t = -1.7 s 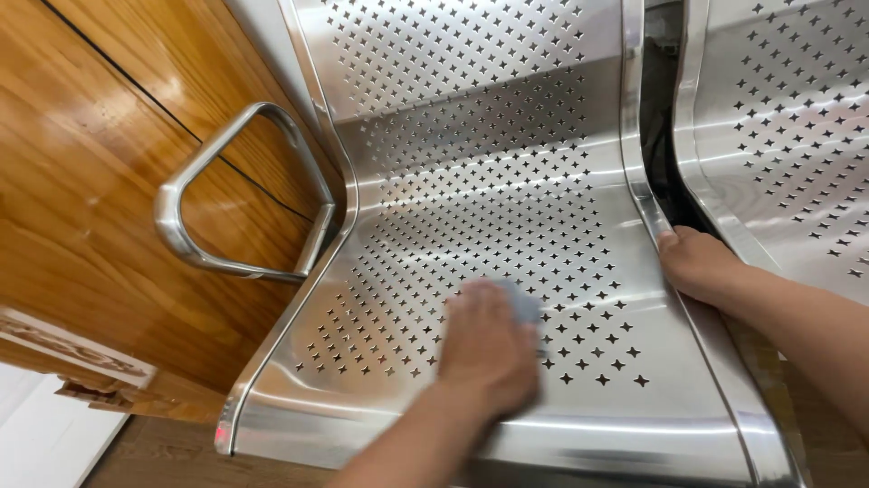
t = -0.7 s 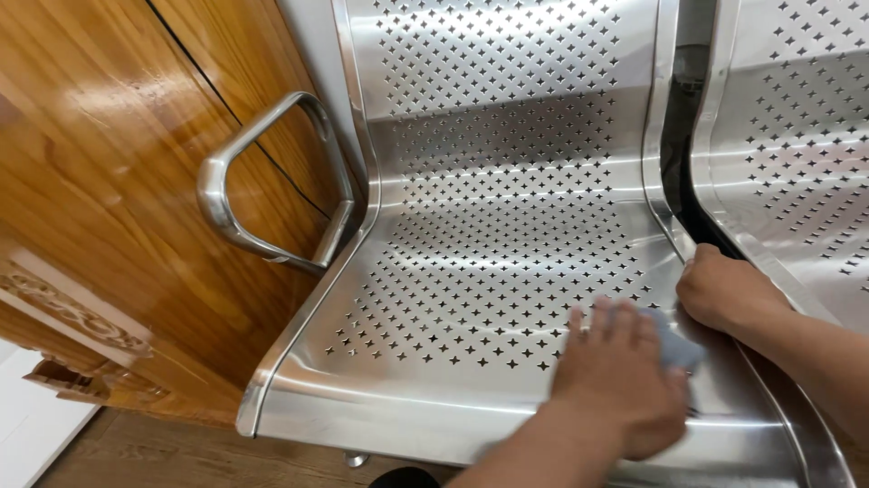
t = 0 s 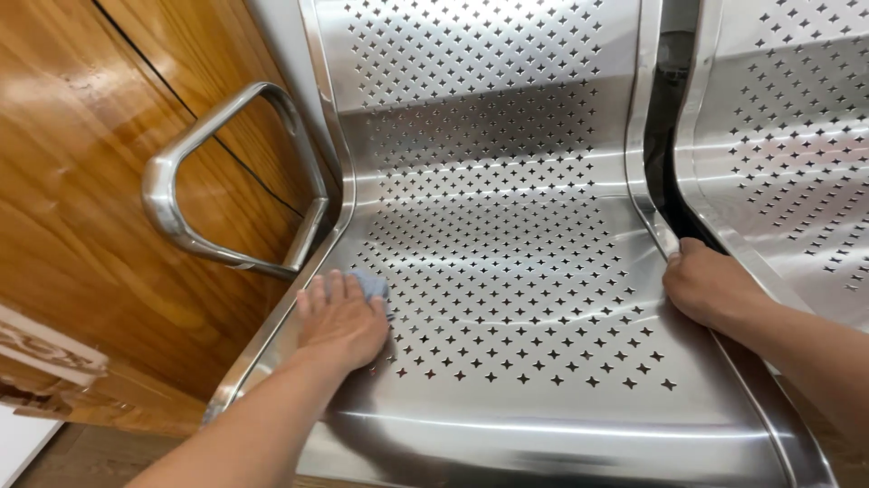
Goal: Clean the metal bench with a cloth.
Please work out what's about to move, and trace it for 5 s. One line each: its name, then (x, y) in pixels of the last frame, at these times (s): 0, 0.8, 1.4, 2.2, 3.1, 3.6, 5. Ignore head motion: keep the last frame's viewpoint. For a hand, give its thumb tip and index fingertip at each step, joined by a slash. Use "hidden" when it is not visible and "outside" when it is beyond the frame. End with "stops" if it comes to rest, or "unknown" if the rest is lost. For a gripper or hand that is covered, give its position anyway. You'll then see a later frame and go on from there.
blue-gray cloth: (367, 286) (502, 305) (575, 314) (433, 296) (384, 308) (566, 322) (384, 290)
left hand: (378, 296)/(348, 271) (505, 323)/(482, 278) (586, 342)/(552, 286) (449, 311)/(415, 275) (398, 321)/(368, 287) (570, 347)/(545, 293) (388, 296)/(367, 271)
right hand: (676, 252)/(683, 257) (687, 243)/(693, 244) (683, 237)/(690, 246) (690, 238)/(696, 251) (690, 245)/(696, 260) (693, 243)/(699, 260) (680, 255)/(687, 272)

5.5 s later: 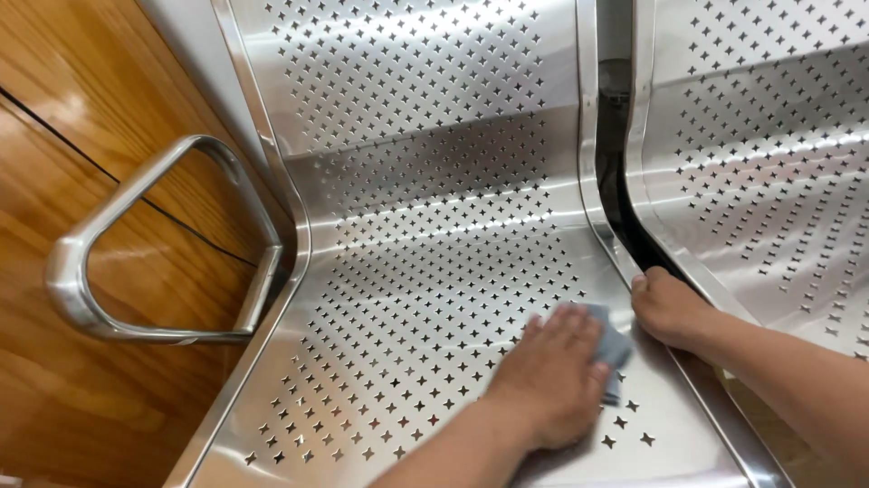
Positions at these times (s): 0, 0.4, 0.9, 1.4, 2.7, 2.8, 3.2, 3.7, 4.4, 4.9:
blue-gray cloth: (607, 344) (427, 290) (704, 415) (669, 384) (652, 291) (693, 334) (792, 468) outside (617, 360) (585, 285)
left hand: (597, 366)/(583, 317) (440, 300)/(417, 277) (680, 439)/(677, 368) (635, 396)/(640, 342) (641, 303)/(654, 273) (675, 331)/(690, 310) (768, 470)/(786, 441) outside/(818, 456) (605, 303)/(611, 307) (527, 313)/(525, 284)
right hand: (636, 276)/(644, 288) (660, 266)/(666, 281) (648, 273)/(649, 305) (684, 270)/(669, 263) (687, 253)/(686, 260) (691, 257)/(690, 262) (714, 282)/(698, 289) (705, 314)/(685, 310) (628, 365)/(630, 333) (605, 309)/(603, 288)

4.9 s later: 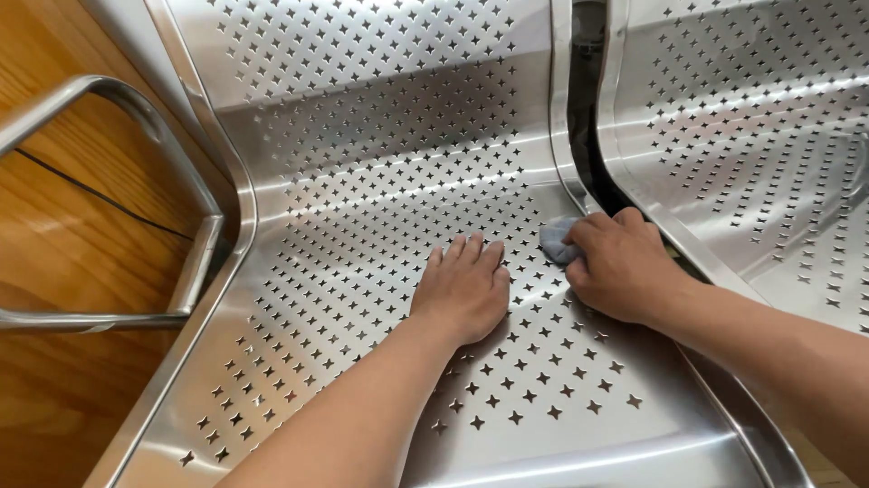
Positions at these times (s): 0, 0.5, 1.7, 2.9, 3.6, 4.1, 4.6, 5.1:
blue-gray cloth: (559, 241) (507, 184) (422, 211) (307, 213) (313, 258) (561, 182) (368, 263) (453, 224)
left hand: (499, 270)/(496, 241) (474, 242)/(464, 215) (350, 253)/(350, 232) (273, 252)/(261, 239) (274, 252)/(264, 245) (313, 252)/(310, 234) (317, 262)/(313, 249) (323, 258)/(323, 242)
right hand: (578, 265)/(576, 244) (517, 215)/(512, 181) (455, 230)/(414, 220) (328, 245)/(288, 234) (330, 289)/(304, 266) (534, 216)/(547, 180) (370, 292)/(365, 263) (448, 256)/(454, 222)

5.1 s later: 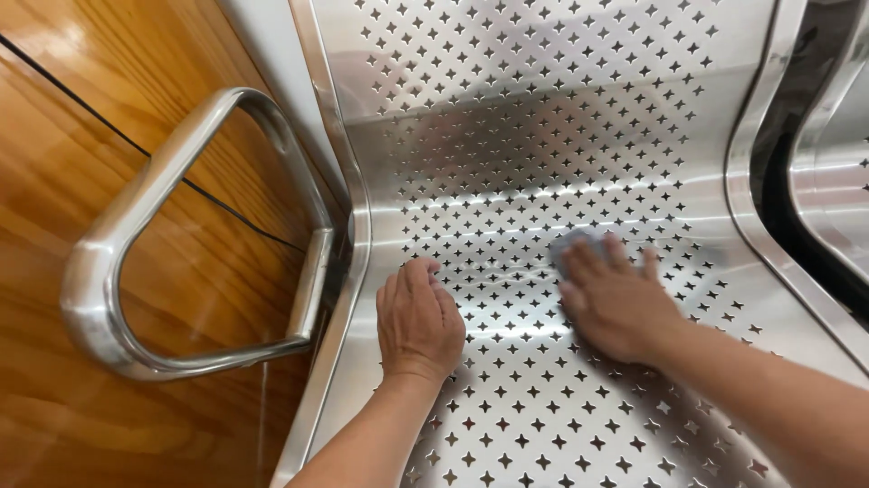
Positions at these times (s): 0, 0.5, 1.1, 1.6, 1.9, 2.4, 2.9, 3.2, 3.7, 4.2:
blue-gray cloth: (576, 252) (693, 238) (686, 240) (645, 229) (511, 271) (551, 255) (660, 256) (580, 317) (558, 360) (517, 331)
left hand: (435, 288)/(436, 269) (490, 315)/(468, 279) (506, 314)/(472, 273) (514, 309)/(485, 268) (495, 283)/(486, 268) (488, 278)/(484, 265) (525, 319)/(495, 279) (525, 324)/(500, 291) (513, 300)/(501, 300) (485, 272)/(482, 266)
right hand: (570, 290)/(573, 247) (669, 273)/(674, 229) (667, 275)/(668, 230) (634, 268)/(623, 228) (525, 314)/(506, 270) (554, 293)/(544, 249) (645, 297)/(641, 250) (602, 358)/(576, 307) (591, 397)/(559, 334) (543, 357)/(519, 305)

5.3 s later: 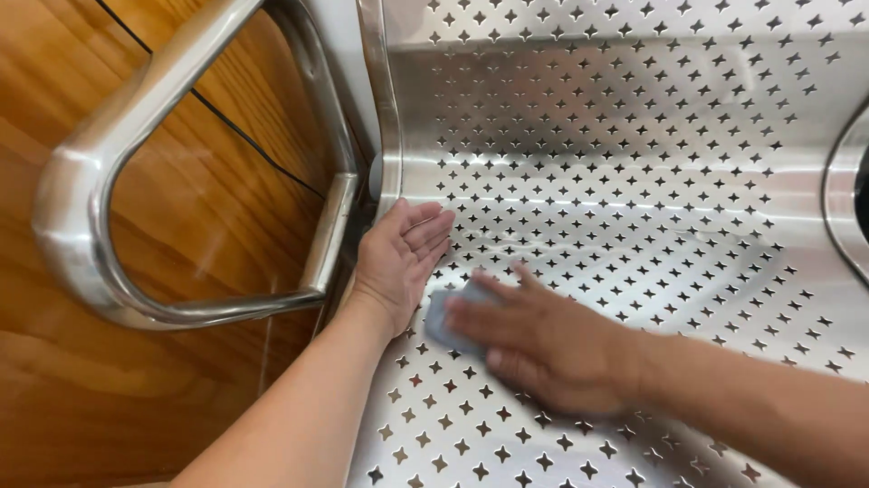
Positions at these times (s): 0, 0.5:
blue-gray cloth: (456, 319) (431, 307)
right hand: (498, 350)/(458, 305) (468, 347)/(428, 305)

